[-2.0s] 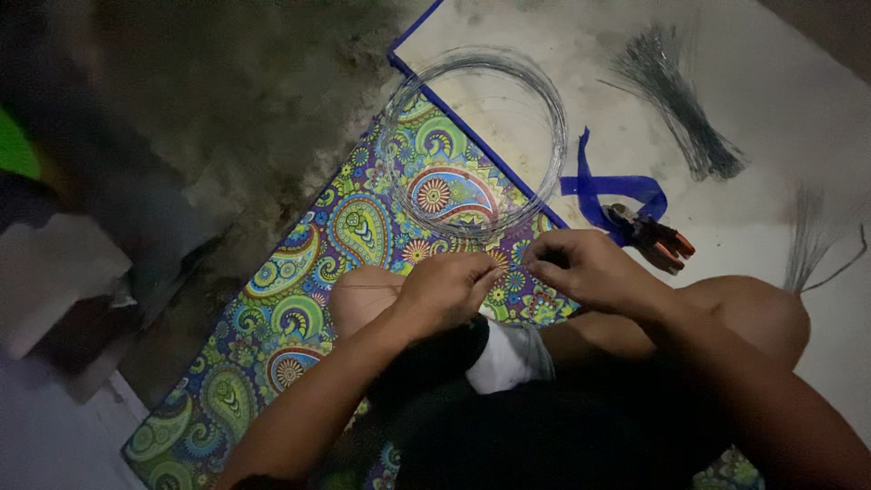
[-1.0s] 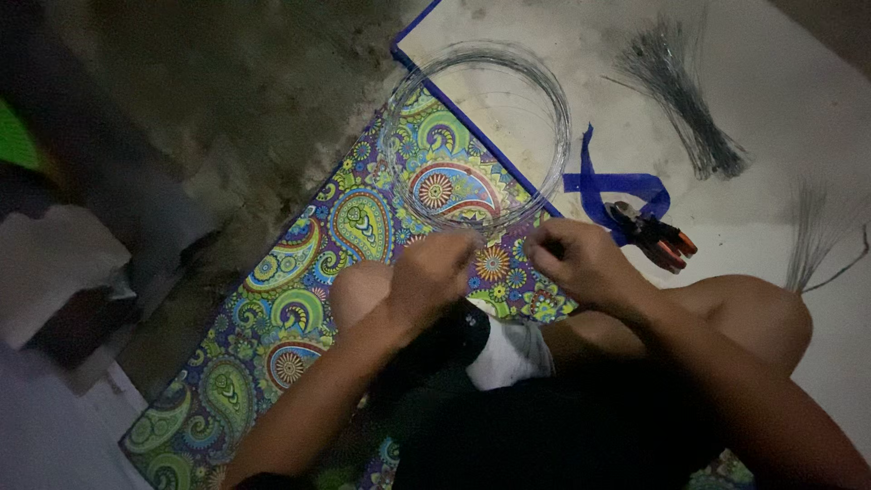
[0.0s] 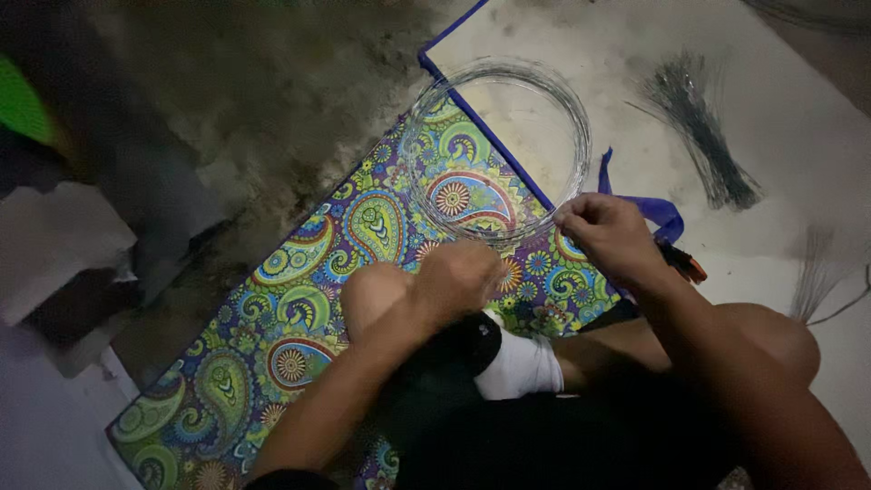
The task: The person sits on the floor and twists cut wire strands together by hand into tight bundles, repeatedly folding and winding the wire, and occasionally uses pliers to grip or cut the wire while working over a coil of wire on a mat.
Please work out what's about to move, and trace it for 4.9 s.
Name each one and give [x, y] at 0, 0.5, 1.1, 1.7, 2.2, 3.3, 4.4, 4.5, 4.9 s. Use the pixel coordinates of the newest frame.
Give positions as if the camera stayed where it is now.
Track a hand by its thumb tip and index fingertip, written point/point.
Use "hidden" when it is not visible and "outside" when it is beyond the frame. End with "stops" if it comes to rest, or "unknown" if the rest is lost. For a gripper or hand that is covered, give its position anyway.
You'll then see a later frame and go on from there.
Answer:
thin twisted wire strand: [528, 234] [524, 239] [532, 240] [553, 225] [535, 215] [582, 229] [585, 239] [588, 242] [603, 239]
left hand: [508, 268]/[496, 266] [525, 245]/[519, 237] [528, 246]/[520, 241] [529, 246]/[529, 251] [526, 184]/[539, 182] [572, 228]/[600, 222] [576, 244]/[594, 232] [582, 241]/[600, 232] [590, 237]/[602, 225]
right hand: [559, 218]/[560, 223] [531, 243]/[531, 245] [543, 244]/[539, 233] [566, 238]/[569, 223] [525, 256]/[522, 238] [595, 262]/[580, 242] [606, 262]/[596, 251] [611, 278]/[600, 245] [629, 254]/[610, 270]

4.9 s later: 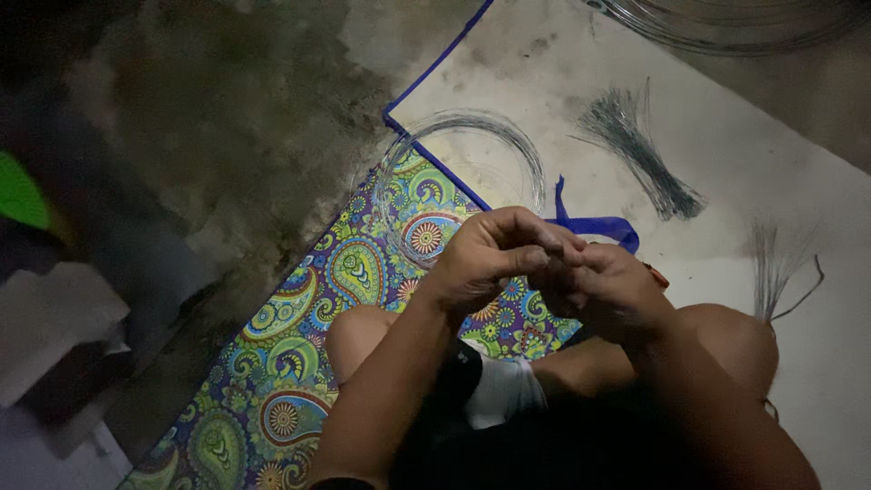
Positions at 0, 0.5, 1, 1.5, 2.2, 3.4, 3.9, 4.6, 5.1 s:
thin twisted wire strand: [555, 259] [556, 251] [546, 219] [555, 215] [572, 209] [526, 260] [526, 269] [518, 258] [520, 262]
left hand: [539, 257]/[549, 245] [543, 241]/[557, 209] [547, 226]/[548, 216] [555, 218]/[556, 195] [564, 219]/[567, 217] [506, 271]/[518, 262] [516, 278]/[522, 267] [512, 271]/[509, 270] [515, 276]/[514, 277]
right hand: [582, 270]/[571, 287] [566, 266]/[565, 274] [552, 250]/[552, 237] [563, 240]/[561, 223] [571, 243]/[568, 232] [539, 259]/[535, 267] [542, 267]/[534, 272] [534, 254]/[526, 260] [533, 255]/[527, 260]

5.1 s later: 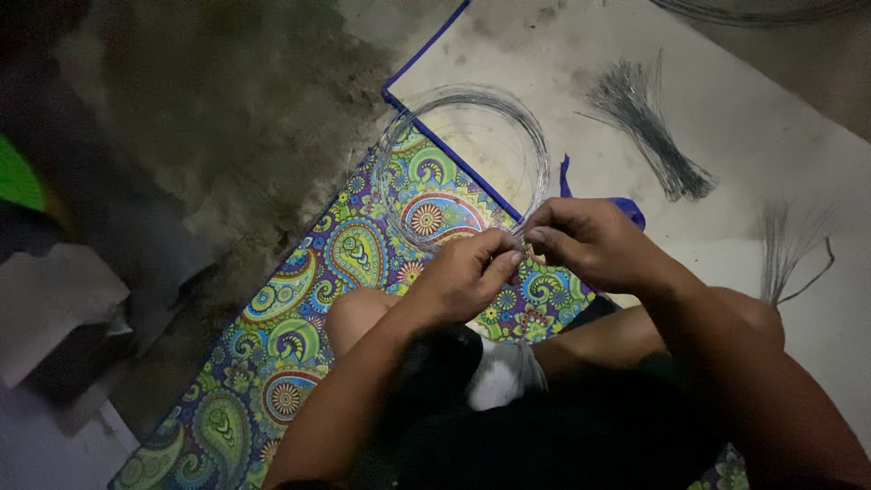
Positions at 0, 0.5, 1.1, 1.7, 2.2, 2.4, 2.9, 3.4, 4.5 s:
thin twisted wire strand: [523, 244] [516, 224] [500, 238] [517, 257] [517, 263] [518, 263] [519, 262] [517, 261] [515, 296]
left hand: [517, 258]/[516, 260] [500, 223]/[487, 212] [487, 237]/[499, 253] [510, 259]/[510, 265] [509, 264]/[511, 273] [510, 259]/[511, 276] [509, 262]/[508, 274] [508, 262]/[509, 265] [512, 291]/[510, 295]
right hand: [536, 237]/[529, 242] [527, 208]/[526, 219] [515, 234]/[510, 243] [539, 252]/[530, 258] [527, 264]/[532, 277] [528, 262]/[531, 275] [551, 244]/[538, 259] [525, 264]/[524, 269] [525, 288]/[526, 298]

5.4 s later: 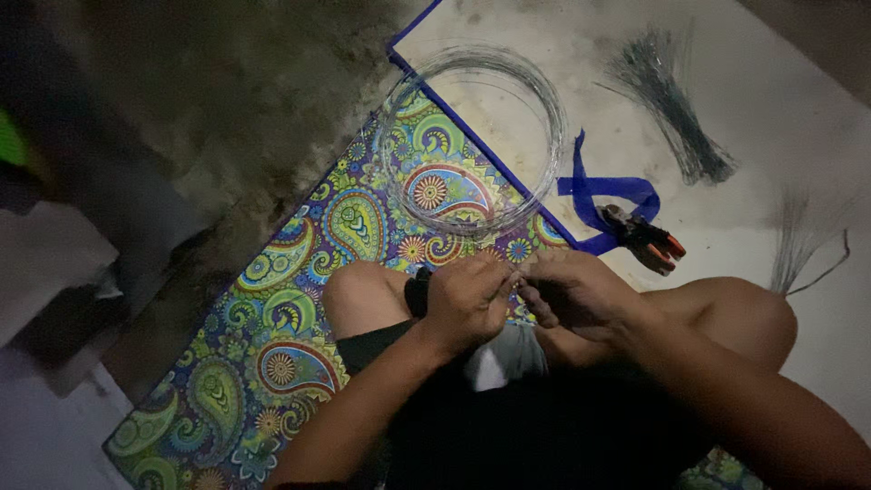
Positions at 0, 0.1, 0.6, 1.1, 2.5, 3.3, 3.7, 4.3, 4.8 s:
thin twisted wire strand: [516, 276] [514, 278] [518, 258] [525, 249] [573, 197] [545, 141] [541, 154] [483, 152] [439, 173]
left hand: [513, 277]/[507, 274] [505, 293]/[506, 283] [513, 255]/[512, 266] [515, 257]/[514, 253] [508, 236]/[508, 250] [537, 143]/[553, 135] [530, 149]/[542, 144] [475, 60]/[470, 77] [334, 10]/[346, 18]
right hand: [527, 267]/[521, 284] [525, 270]/[524, 284] [526, 269]/[529, 258] [543, 265]/[537, 249] [670, 159]/[662, 153] [575, 168]/[560, 157] [522, 181]/[510, 166] [505, 207]/[499, 209] [494, 243]/[488, 248]

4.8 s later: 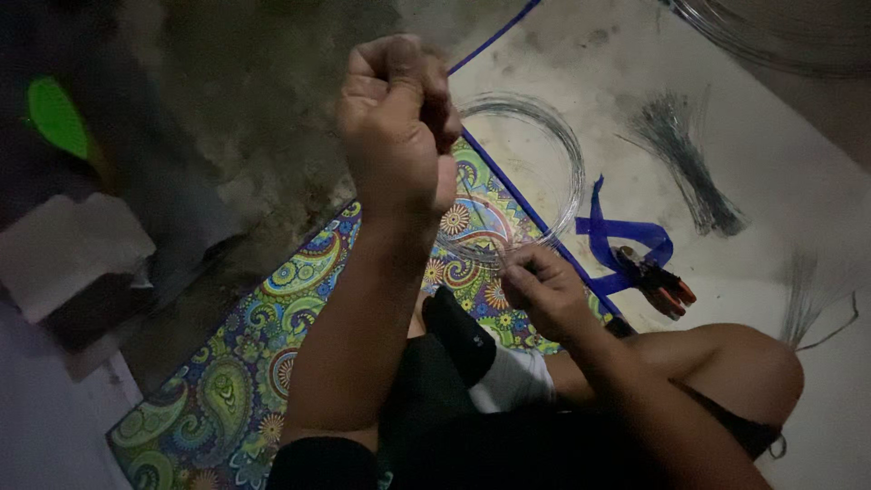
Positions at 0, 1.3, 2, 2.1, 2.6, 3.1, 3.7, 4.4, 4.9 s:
thin twisted wire strand: [471, 197] [455, 252] [486, 289] [493, 290] [499, 286] [505, 284] [504, 293] [505, 289] [503, 286]
left hand: [403, 51]/[411, 58] [410, 255]/[363, 225] [459, 311]/[473, 295] [483, 304]/[486, 291] [494, 290]/[494, 295] [494, 296]/[501, 287] [494, 302]/[501, 297] [499, 295]/[504, 297] [494, 296]/[493, 286]
right hand: [512, 270]/[506, 275] [523, 255]/[524, 257] [517, 304]/[511, 292] [508, 299]/[507, 289] [511, 302]/[506, 285] [524, 298]/[511, 276] [517, 301]/[508, 287] [520, 290]/[516, 279] [516, 289]/[519, 283]

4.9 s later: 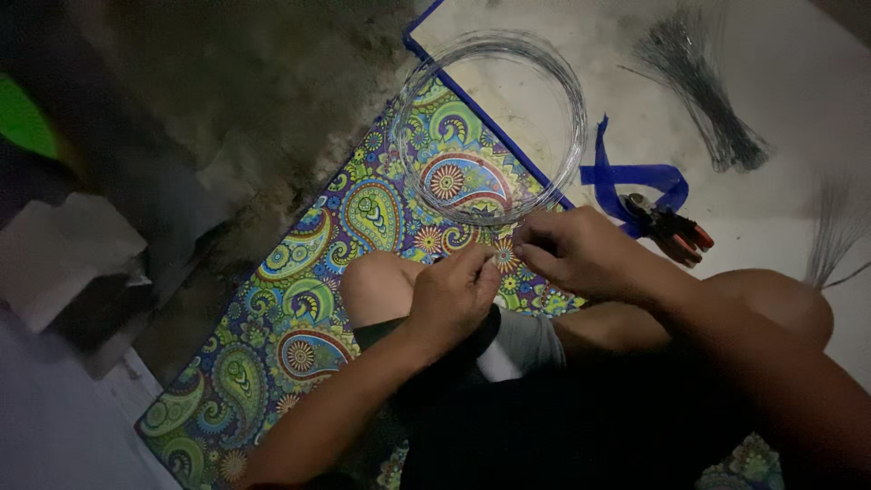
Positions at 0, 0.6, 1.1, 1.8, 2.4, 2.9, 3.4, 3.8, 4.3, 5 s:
thin twisted wire strand: [504, 250] [469, 218] [469, 223] [404, 229] [450, 288] [505, 251] [506, 262] [510, 250] [487, 227] [486, 213]
orange and black pliers: [668, 226] [668, 226] [668, 226] [668, 226] [668, 226] [668, 226] [668, 226] [668, 226] [660, 227] [584, 263]
left hand: [494, 262]/[493, 252] [437, 162]/[443, 158] [415, 143]/[430, 150] [228, 144]/[276, 168] [429, 274]/[413, 241] [481, 273]/[484, 268] [506, 275]/[499, 272] [508, 257]/[500, 259] [487, 226]/[483, 228] [483, 216]/[481, 220]
right hand: [517, 253]/[520, 246] [483, 244]/[476, 236] [478, 244]/[467, 241] [491, 274]/[488, 276] [477, 291]/[478, 286] [517, 258]/[521, 254] [513, 270]/[518, 263] [524, 256]/[517, 243] [642, 238]/[669, 214] [577, 301]/[553, 273]

